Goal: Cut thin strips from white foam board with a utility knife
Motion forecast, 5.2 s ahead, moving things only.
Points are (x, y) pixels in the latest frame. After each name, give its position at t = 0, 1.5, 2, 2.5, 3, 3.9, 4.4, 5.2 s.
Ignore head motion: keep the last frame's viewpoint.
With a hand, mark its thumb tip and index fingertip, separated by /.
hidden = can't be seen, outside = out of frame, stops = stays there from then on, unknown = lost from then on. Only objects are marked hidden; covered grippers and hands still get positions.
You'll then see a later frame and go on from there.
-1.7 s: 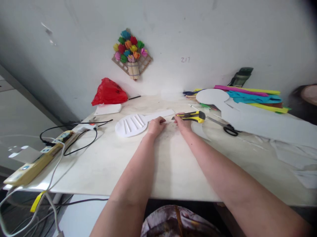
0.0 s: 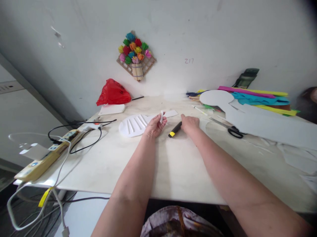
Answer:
curved white foam board offcut: (203, 127) (203, 127) (203, 127) (203, 127) (203, 127) (202, 130) (194, 131) hidden
thin white foam strip: (161, 118) (167, 119) (167, 119) (168, 118) (167, 119) hidden hidden hidden
thin white foam strip: (162, 118) (168, 120) (168, 121) (169, 120) (168, 121) hidden hidden hidden
left hand: (161, 114)/(164, 113) (171, 118)/(170, 120) (171, 118)/(171, 118) (171, 118)/(172, 117) (171, 117)/(168, 118) (166, 121)/(165, 118) (161, 121)/(160, 118) (172, 126)/(173, 125)
right hand: (182, 123)/(180, 119) (166, 128)/(165, 111) (166, 127)/(166, 111) (167, 124)/(167, 112) (179, 114)/(178, 109) (201, 122)/(199, 118) (188, 120)/(184, 119) (183, 125)/(175, 126)

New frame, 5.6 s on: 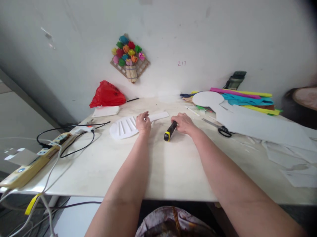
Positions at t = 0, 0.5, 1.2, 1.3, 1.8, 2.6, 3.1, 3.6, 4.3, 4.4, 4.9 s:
yellow and black utility knife: (171, 130) (200, 111) (199, 111) (202, 111) (196, 112) (187, 113) (185, 115) (183, 115) (187, 117) (185, 117) (180, 117)
curved white foam board offcut: hidden (183, 127) (183, 127) (183, 127) (183, 127) (179, 131) (175, 129) (176, 128) (172, 129) stops
left hand: (146, 118)/(150, 112) (170, 129)/(169, 127) (174, 131)/(173, 129) (172, 126)/(171, 126) (169, 121)/(170, 120) (184, 142)/(177, 124) (175, 133)/(166, 123) (182, 138)/(169, 121) (176, 139)/(164, 117) (175, 138)/(163, 117) (169, 127)/(164, 113)
right hand: (176, 125)/(172, 123) (186, 107)/(190, 106) (186, 107)/(190, 107) (189, 106)/(191, 107) unknown

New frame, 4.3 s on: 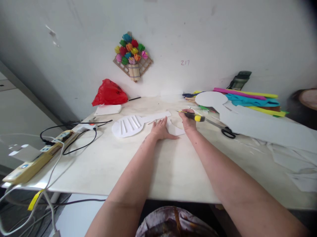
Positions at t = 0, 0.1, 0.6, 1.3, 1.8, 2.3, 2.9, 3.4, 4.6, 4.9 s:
yellow and black utility knife: (192, 117) (190, 117) (187, 116) (182, 118) (184, 118) (185, 117) (185, 115) (185, 116) (181, 115) (180, 115)
left hand: (178, 139)/(166, 117) (177, 138)/(165, 117) (171, 126)/(166, 113) (171, 114)/(169, 121) (171, 116)/(170, 119) (168, 127)/(163, 121) (172, 133)/(164, 117) (173, 133)/(165, 118) unknown
right hand: (180, 112)/(183, 111) (179, 113)/(181, 111) (172, 115)/(175, 114) (170, 119)/(170, 114) (169, 112)/(168, 114) unknown

